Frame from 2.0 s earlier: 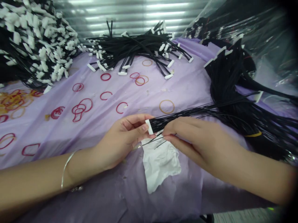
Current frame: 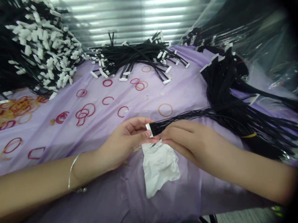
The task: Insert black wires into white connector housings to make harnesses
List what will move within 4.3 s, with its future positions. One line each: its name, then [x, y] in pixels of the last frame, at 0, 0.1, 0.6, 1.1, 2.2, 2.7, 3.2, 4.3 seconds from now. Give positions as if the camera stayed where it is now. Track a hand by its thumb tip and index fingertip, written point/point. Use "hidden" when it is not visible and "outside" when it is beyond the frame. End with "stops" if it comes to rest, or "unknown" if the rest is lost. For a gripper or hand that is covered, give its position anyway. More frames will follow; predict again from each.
black wire harness with white connectors: [201, 112] [202, 112] [202, 111] [202, 111] [203, 111] [204, 112] [205, 105] hidden
single black wire: hidden hidden hidden hidden [168, 142] [174, 133] [187, 117] [213, 96]
left hand: [156, 132]/[155, 123] [155, 133]/[155, 124] [151, 130]/[151, 120] [153, 131]/[154, 122] [156, 134]/[163, 126] [156, 132]/[156, 123] [152, 132]/[146, 125] [222, 95]/[217, 104]

